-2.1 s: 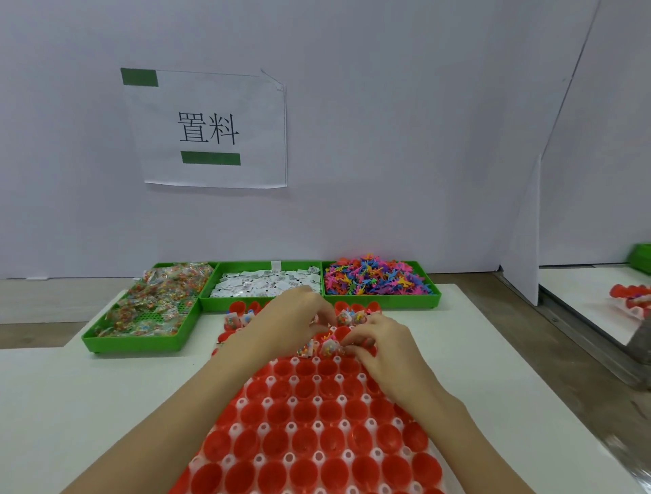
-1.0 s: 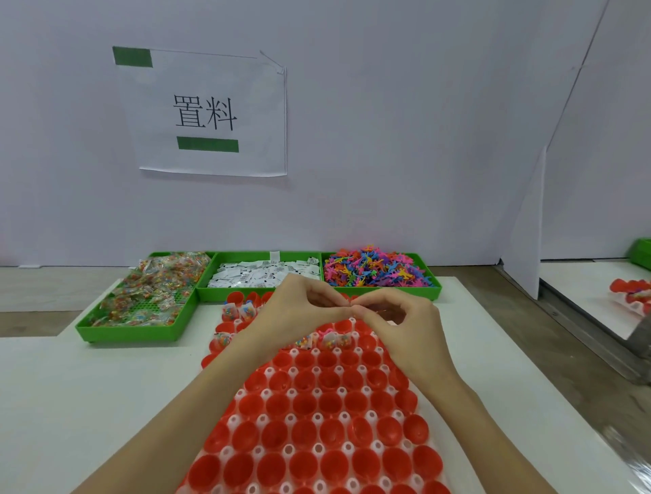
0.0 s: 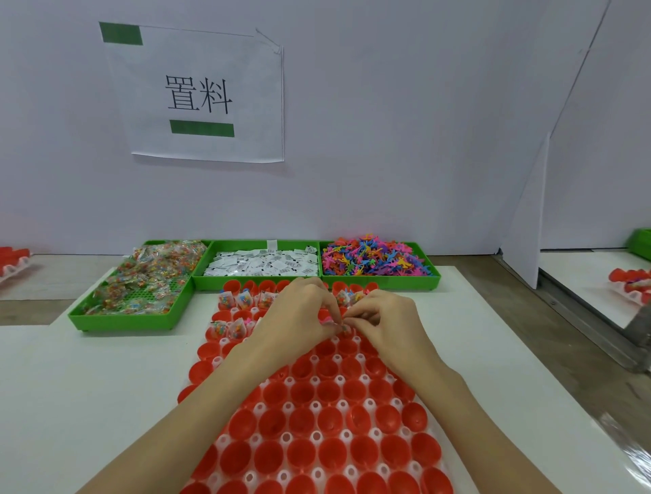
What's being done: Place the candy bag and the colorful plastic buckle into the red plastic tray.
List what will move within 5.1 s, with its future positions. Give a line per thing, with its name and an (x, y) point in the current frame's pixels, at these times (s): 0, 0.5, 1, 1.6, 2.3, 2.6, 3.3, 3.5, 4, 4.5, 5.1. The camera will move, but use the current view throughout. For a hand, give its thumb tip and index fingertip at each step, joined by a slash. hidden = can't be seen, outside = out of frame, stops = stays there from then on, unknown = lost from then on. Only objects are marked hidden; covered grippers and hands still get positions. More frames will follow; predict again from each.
clear candy bag: hidden hidden hidden (160, 284) (159, 268) (232, 296) (236, 313) (233, 310) (234, 309) (282, 343) (278, 339)
white paper slip: hidden hidden hidden hidden hidden hidden hidden hidden (296, 252) (297, 327) (281, 344)
left hand: (347, 323)/(344, 320) (353, 321)/(345, 309) (167, 282)/(166, 264) (148, 291)/(163, 286) (160, 274)/(164, 269) (232, 300)/(227, 294) (242, 318)/(243, 305) (236, 314)/(239, 301) (238, 316)/(238, 299) (279, 344)/(279, 327) (274, 348)/(272, 336)
right hand: (345, 318)/(341, 314) (357, 299)/(351, 297) (363, 292)/(355, 293) (358, 300)/(348, 300) (366, 298)/(354, 297) (353, 303)/(341, 300) (273, 265)/(283, 263) (278, 270)/(288, 268) (296, 252)/(297, 252) (304, 334)/(300, 326) (338, 307)/(321, 304)

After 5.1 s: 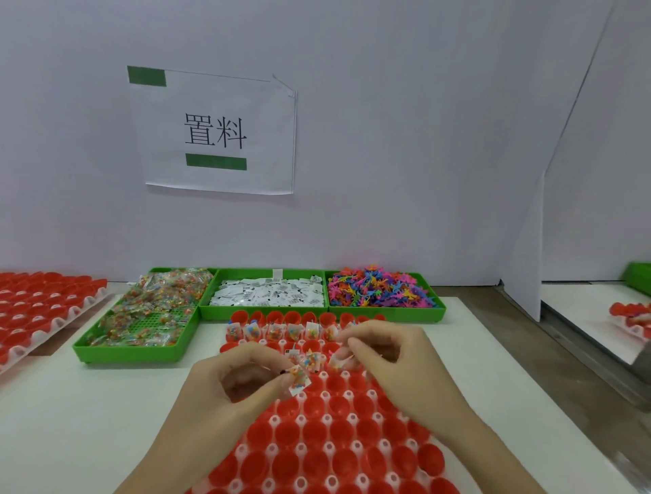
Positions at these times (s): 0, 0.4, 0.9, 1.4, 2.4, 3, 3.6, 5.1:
clear candy bag: (296, 377) (277, 365) (277, 363) (277, 365) (373, 339) (380, 352) (378, 356) (377, 359)
white paper slip: (299, 383) (279, 371) (279, 369) (278, 370) hidden hidden hidden hidden
blue plastic buckle: hidden hidden (374, 278) (371, 274) (375, 333) (382, 345) hidden hidden
left hand: (292, 386)/(290, 374) (272, 370)/(271, 360) (271, 368)/(269, 361) (271, 367)/(270, 360) (374, 344)/(372, 338) (385, 351)/(380, 350) (379, 351)/(377, 348) (373, 355)/(376, 354)
right hand: (353, 342)/(337, 340) (380, 293)/(369, 282) (372, 292)/(371, 287) (375, 274)/(377, 277) (383, 345)/(379, 340) (384, 356)/(385, 353) (382, 353)/(383, 350) (387, 351)/(376, 349)

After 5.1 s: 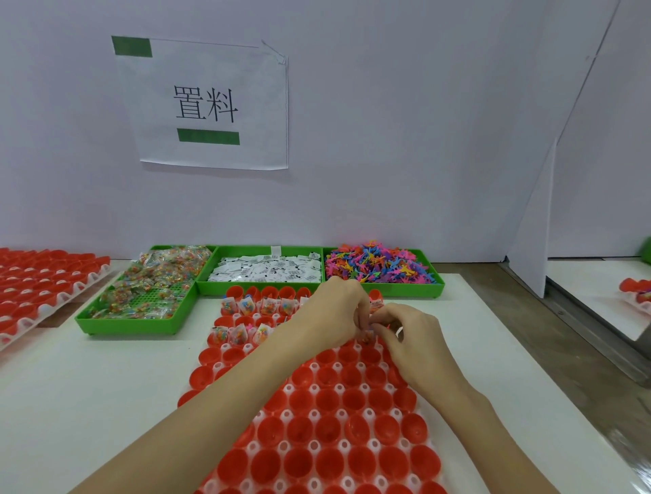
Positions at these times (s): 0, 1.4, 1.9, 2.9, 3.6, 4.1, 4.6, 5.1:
clear candy bag: hidden hidden (167, 304) (236, 305) (246, 330) (236, 324) (234, 321) (268, 351)
white paper slip: hidden hidden hidden hidden hidden hidden (300, 266) (284, 351)
left hand: (363, 328)/(366, 327) (270, 268)/(270, 271) (161, 305)/(174, 294) (237, 303)/(235, 300) (245, 337)/(243, 326) (237, 330)/(235, 321) (236, 328)/(237, 315) (263, 359)/(265, 340)
right hand: (377, 325)/(366, 322) (388, 310)/(382, 310) (378, 307)/(372, 308) (365, 319)/(356, 324) (300, 262)/(301, 260) (308, 280)/(318, 276) (304, 264)/(305, 272) (291, 347)/(292, 367)

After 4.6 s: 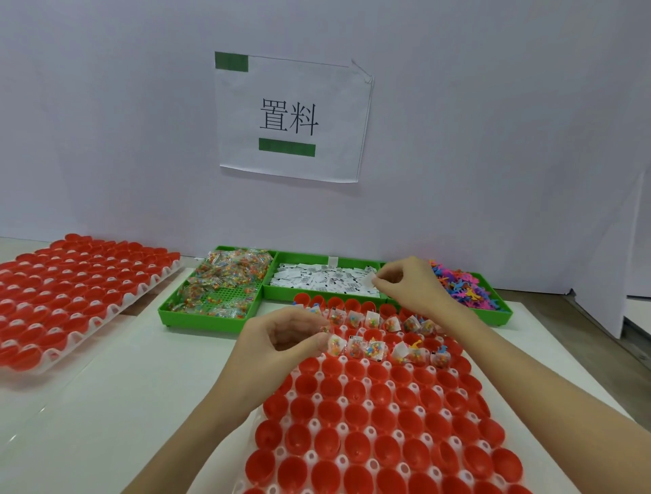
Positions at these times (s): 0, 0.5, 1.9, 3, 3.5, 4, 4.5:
clear candy bag: (328, 330) (364, 364) (364, 376) (351, 354) (376, 380) (382, 388) (432, 362)
white paper slip: (370, 280) (379, 366) (362, 372) (354, 352) (379, 378) (384, 387) (434, 358)
yellow plastic buckle: hidden hidden hidden (436, 276) (397, 367) (384, 375) (446, 348)
left hand: (330, 338)/(329, 324) (362, 372)/(361, 353) (366, 383)/(360, 368) (352, 365)/(347, 352) (376, 387)/(371, 372) (389, 389)/(377, 375) (433, 379)/(439, 369)
right hand: (375, 278)/(374, 287) (385, 363)/(389, 384) (422, 283)/(409, 284) (444, 276)/(442, 272) (402, 372)/(404, 367) (393, 384)/(387, 383) (437, 371)/(437, 367)

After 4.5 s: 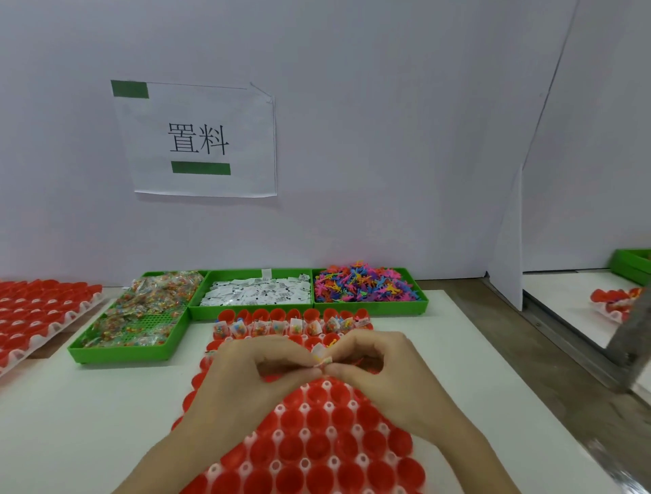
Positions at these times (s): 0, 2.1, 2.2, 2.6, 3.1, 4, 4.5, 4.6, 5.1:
clear candy bag: (322, 360) (375, 352) stops
white paper slip: (321, 355) (378, 349) stops
clear candy bag: hidden hidden hidden hidden (153, 328) (223, 318) (223, 330) (221, 331) (222, 339)
right hand: (326, 367)/(324, 364) (390, 340)/(380, 344) (390, 340)/(380, 343) (386, 335)/(380, 333) (371, 354)/(366, 355) (377, 337)/(382, 339) (346, 327)/(351, 329) (313, 325)/(319, 323) (288, 297)/(284, 297)

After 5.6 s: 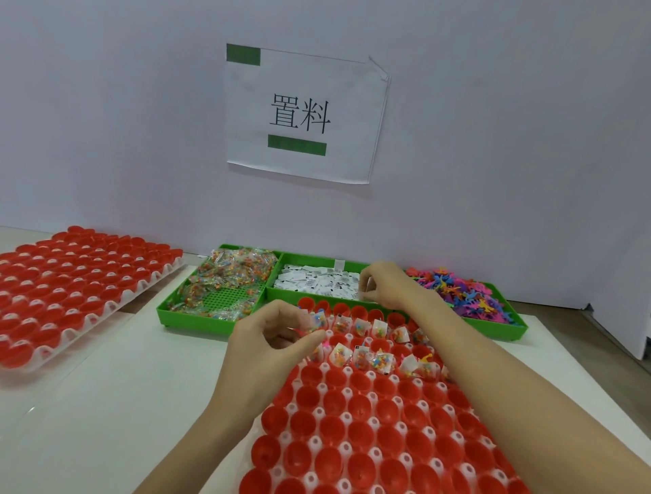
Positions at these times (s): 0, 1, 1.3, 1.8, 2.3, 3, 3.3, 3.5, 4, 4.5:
clear candy bag: (316, 324) (378, 375) (386, 387) (369, 375) (336, 344) (334, 343) (336, 345) (354, 354) (360, 364) (314, 329)
white paper slip: hidden (390, 384) (390, 387) (370, 374) (337, 343) (335, 340) (338, 344) (355, 353) (360, 359) (315, 324)
pink plastic buckle: hidden hidden hidden hidden hidden hidden (460, 286) (430, 308) (370, 361) hidden
left hand: (325, 335)/(312, 328) (378, 381)/(374, 366) (387, 389)/(375, 373) (367, 373)/(366, 366) (334, 346)/(335, 344) (331, 345)/(331, 342) (334, 348)/(333, 343) (352, 356)/(349, 349) (359, 364)/(354, 350) (310, 341)/(306, 330)
right hand: (363, 295)/(364, 294) (394, 372)/(380, 368) (394, 379)/(394, 374) (432, 336)/(422, 336) (433, 303)/(428, 299) (476, 297)/(470, 296) (462, 294)/(463, 294) (424, 315)/(429, 312) (365, 376)/(364, 364) (315, 337)/(314, 324)

